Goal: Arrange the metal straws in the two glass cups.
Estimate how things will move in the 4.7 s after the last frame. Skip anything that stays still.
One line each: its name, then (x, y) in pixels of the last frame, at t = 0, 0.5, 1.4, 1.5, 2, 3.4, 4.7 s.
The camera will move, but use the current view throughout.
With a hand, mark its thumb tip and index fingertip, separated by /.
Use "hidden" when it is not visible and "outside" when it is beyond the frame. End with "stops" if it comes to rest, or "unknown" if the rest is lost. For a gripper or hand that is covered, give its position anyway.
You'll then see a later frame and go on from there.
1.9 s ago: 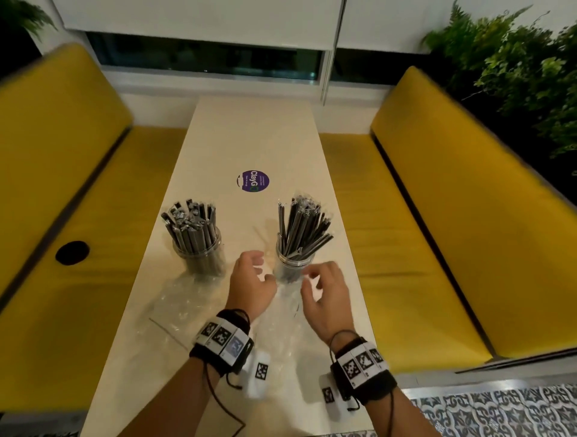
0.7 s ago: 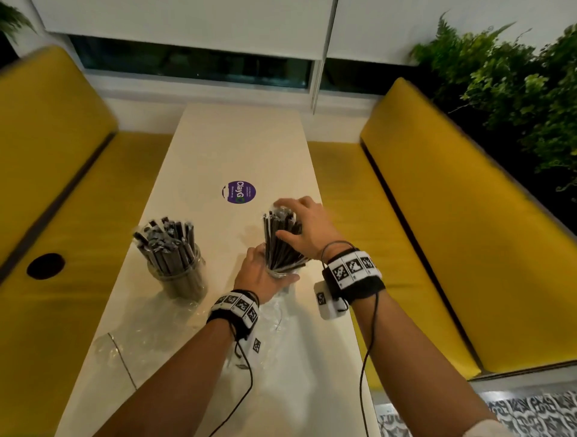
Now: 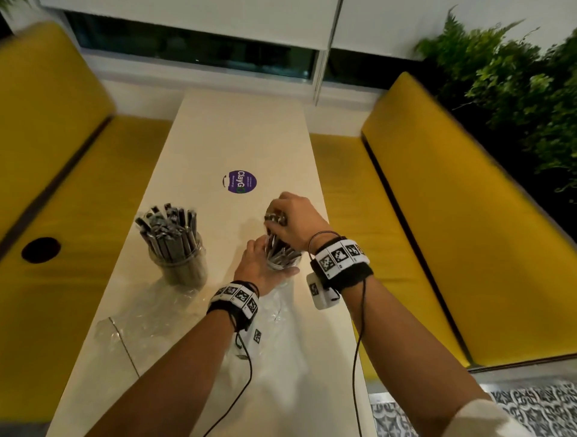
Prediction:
right hand: (265, 222)/(268, 214) (286, 200)/(296, 184) (281, 212)/(277, 200) (279, 216)/(282, 212) (266, 219)/(263, 213) (301, 213)/(293, 216) (278, 222)/(289, 196)

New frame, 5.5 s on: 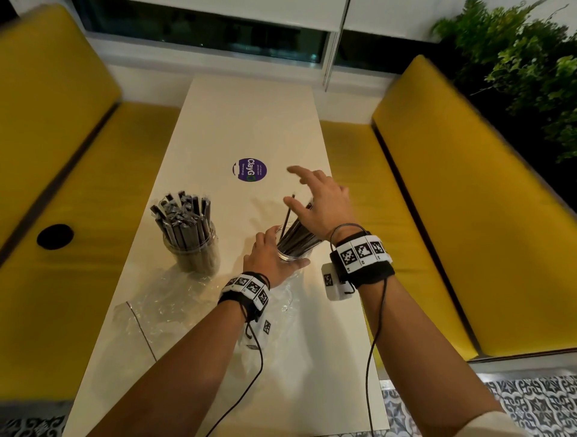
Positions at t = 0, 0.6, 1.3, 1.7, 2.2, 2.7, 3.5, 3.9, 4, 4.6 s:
bundle of wrapped metal straws: (298, 235) (299, 234) (297, 237) (299, 234) (308, 229) stops
left hand: (308, 260)/(277, 229) (309, 260)/(276, 229) (309, 260)/(277, 229) (311, 266)/(264, 220) (131, 202)/(125, 180) (212, 251)/(199, 224) (215, 252)/(195, 225) (212, 252)/(184, 220) stops
right hand: (288, 194)/(291, 174) (301, 194)/(301, 189) (312, 204)/(307, 198) (312, 194)/(306, 188) (216, 202)/(208, 196) (188, 212)/(189, 193) (166, 193)/(168, 173) (189, 180)/(193, 179) (160, 192)/(171, 175) (149, 204)/(157, 178)

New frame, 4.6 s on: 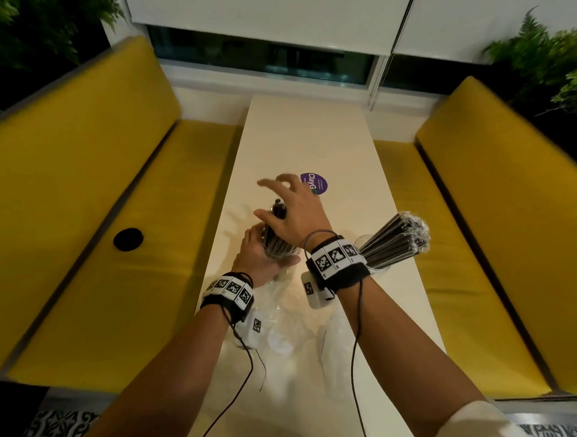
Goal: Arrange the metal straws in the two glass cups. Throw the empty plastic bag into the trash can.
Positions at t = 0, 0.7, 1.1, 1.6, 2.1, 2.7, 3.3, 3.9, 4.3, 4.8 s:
clear plastic bag: (279, 323) (279, 323) (279, 323) (279, 323) (279, 323) (279, 323) (279, 326) (337, 336) (346, 356) (314, 350)
left hand: (300, 258)/(268, 225) (294, 260)/(262, 223) (298, 259)/(270, 227) (288, 265)/(268, 226) (297, 261)/(270, 225) (297, 264)/(272, 225) (281, 291)/(255, 279) (320, 319)/(300, 310) (347, 350)/(336, 339) (297, 335)/(303, 325)
right hand: (258, 212)/(262, 188) (257, 218)/(286, 188) (257, 220)/(268, 188) (275, 205)/(279, 205) (284, 211)/(284, 208) (279, 209)/(277, 203) (342, 249)/(331, 250) (346, 316)/(357, 307) (361, 328)/(357, 301) (320, 319)/(325, 317)

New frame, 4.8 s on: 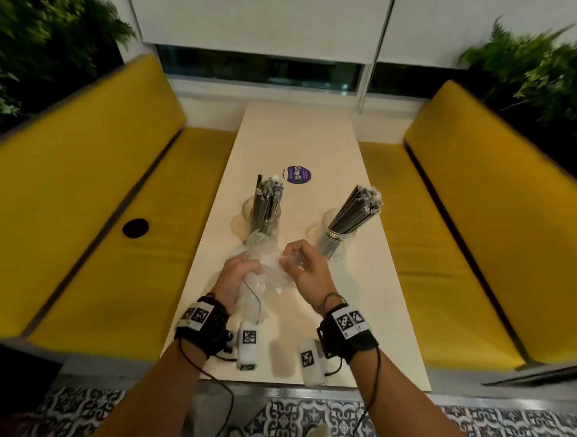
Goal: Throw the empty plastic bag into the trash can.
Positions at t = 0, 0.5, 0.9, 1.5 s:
clear plastic bag: (266, 264) (260, 260) (259, 251) (233, 336)
left hand: (263, 270)/(268, 265) (255, 250)/(260, 246) (262, 244)/(258, 235) (231, 330)/(233, 327)
right hand: (283, 261)/(287, 258) (249, 274)/(262, 262) (260, 260)/(262, 254) (254, 338)/(250, 341)

